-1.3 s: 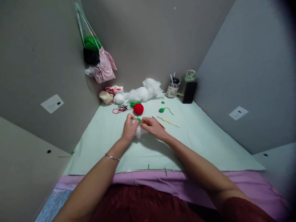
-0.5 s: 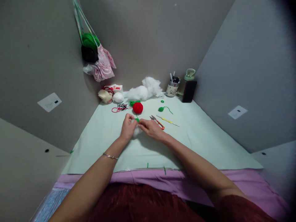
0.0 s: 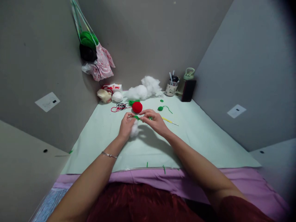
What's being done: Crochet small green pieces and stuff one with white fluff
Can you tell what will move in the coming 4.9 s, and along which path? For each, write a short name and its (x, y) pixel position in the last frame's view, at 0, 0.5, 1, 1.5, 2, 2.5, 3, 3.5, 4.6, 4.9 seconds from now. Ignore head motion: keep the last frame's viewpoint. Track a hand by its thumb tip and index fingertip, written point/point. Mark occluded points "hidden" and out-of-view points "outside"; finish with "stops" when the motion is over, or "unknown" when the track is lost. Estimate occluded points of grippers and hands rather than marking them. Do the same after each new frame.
left hand: (138, 119)/(134, 116) (139, 119)/(135, 117) (140, 119)/(136, 117) (143, 121)/(138, 120) (138, 121)/(137, 118) (138, 115)/(140, 116) (138, 120)/(135, 117) stops
right hand: (140, 118)/(144, 123) (139, 122)/(142, 126) (141, 122)/(143, 125) (141, 119)/(145, 125) (140, 125)/(143, 127) (143, 121)/(146, 123) (138, 125)/(142, 127) (140, 121)/(143, 124) stops

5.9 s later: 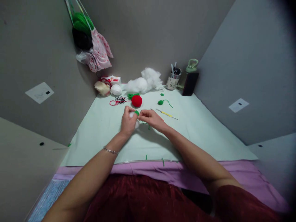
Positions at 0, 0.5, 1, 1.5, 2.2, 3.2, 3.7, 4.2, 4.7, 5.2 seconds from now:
small green crocheted piece: (136, 113) (141, 110) (137, 112) (142, 109) (140, 110) (138, 112) (141, 112) (139, 112) (140, 111) (136, 111)
small wad of white stuffing: (136, 123) (137, 121) (136, 123) (141, 121) (139, 122) (135, 124) (144, 121) (139, 123) (138, 123) (137, 123)
left hand: (137, 115)/(133, 112) (139, 110)/(140, 109) (137, 114)/(133, 111) (143, 114)/(138, 111) (140, 112)/(135, 112) (139, 111)/(132, 113) (145, 114)/(137, 117) (142, 113)/(136, 112) (139, 111)/(135, 111) (141, 114)/(137, 110)
right hand: (137, 118)/(141, 121) (139, 113)/(146, 117) (138, 118)/(141, 120) (142, 111)/(147, 115) (141, 114)/(144, 118) (141, 115)/(142, 110) (143, 111)/(148, 116) (141, 114)/(143, 118) (142, 116)/(146, 117) (140, 115)/(142, 118)

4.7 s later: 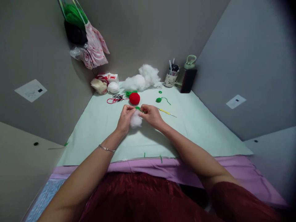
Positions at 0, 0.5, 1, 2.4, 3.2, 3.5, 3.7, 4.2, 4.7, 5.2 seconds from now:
right hand: (140, 113)/(143, 115) (137, 113)/(140, 116) (139, 111)/(142, 114) (136, 110)/(142, 115) (136, 113)/(140, 116) (139, 113)/(143, 115) (138, 116)/(138, 118) (138, 111)/(143, 114) (138, 117)/(139, 117) (140, 111)/(143, 115)

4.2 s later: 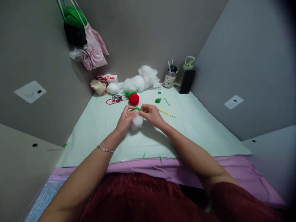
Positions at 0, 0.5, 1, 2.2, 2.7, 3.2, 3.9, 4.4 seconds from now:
small wad of white stuffing: (137, 121) (134, 123) (138, 120) (131, 121) (131, 121) (133, 121) (133, 122) (138, 118)
right hand: (138, 112)/(142, 114) (137, 117)/(139, 118) (140, 112)/(142, 116) (135, 114)/(136, 117) (140, 113)/(140, 108) (137, 111)/(143, 115) (136, 115)/(137, 118) (140, 110)/(144, 113)

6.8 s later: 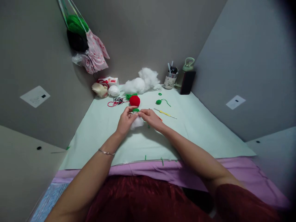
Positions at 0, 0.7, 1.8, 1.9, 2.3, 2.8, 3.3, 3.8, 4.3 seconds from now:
left hand: (139, 113)/(137, 108) (140, 112)/(139, 105) (136, 113)/(135, 111) (135, 113)/(135, 113) (135, 109)/(138, 103) (137, 112)/(136, 110) stops
right hand: (138, 112)/(143, 118) (138, 111)/(144, 116) (134, 121)/(134, 121) (133, 123)/(132, 122) (137, 111)/(143, 118) (135, 117)/(138, 121) (136, 112)/(142, 119) (135, 119)/(133, 122) (163, 111)/(161, 111)

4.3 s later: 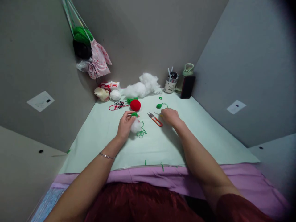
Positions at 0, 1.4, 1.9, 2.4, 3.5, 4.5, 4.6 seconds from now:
yellow crochet hook: (164, 117) (149, 124) (146, 120) (142, 116) hidden (150, 124) (149, 126)
right hand: (163, 115)/(161, 115) (139, 117)/(139, 120) (134, 125)/(138, 128) (136, 116)/(136, 119) (137, 118)/(136, 122) stops

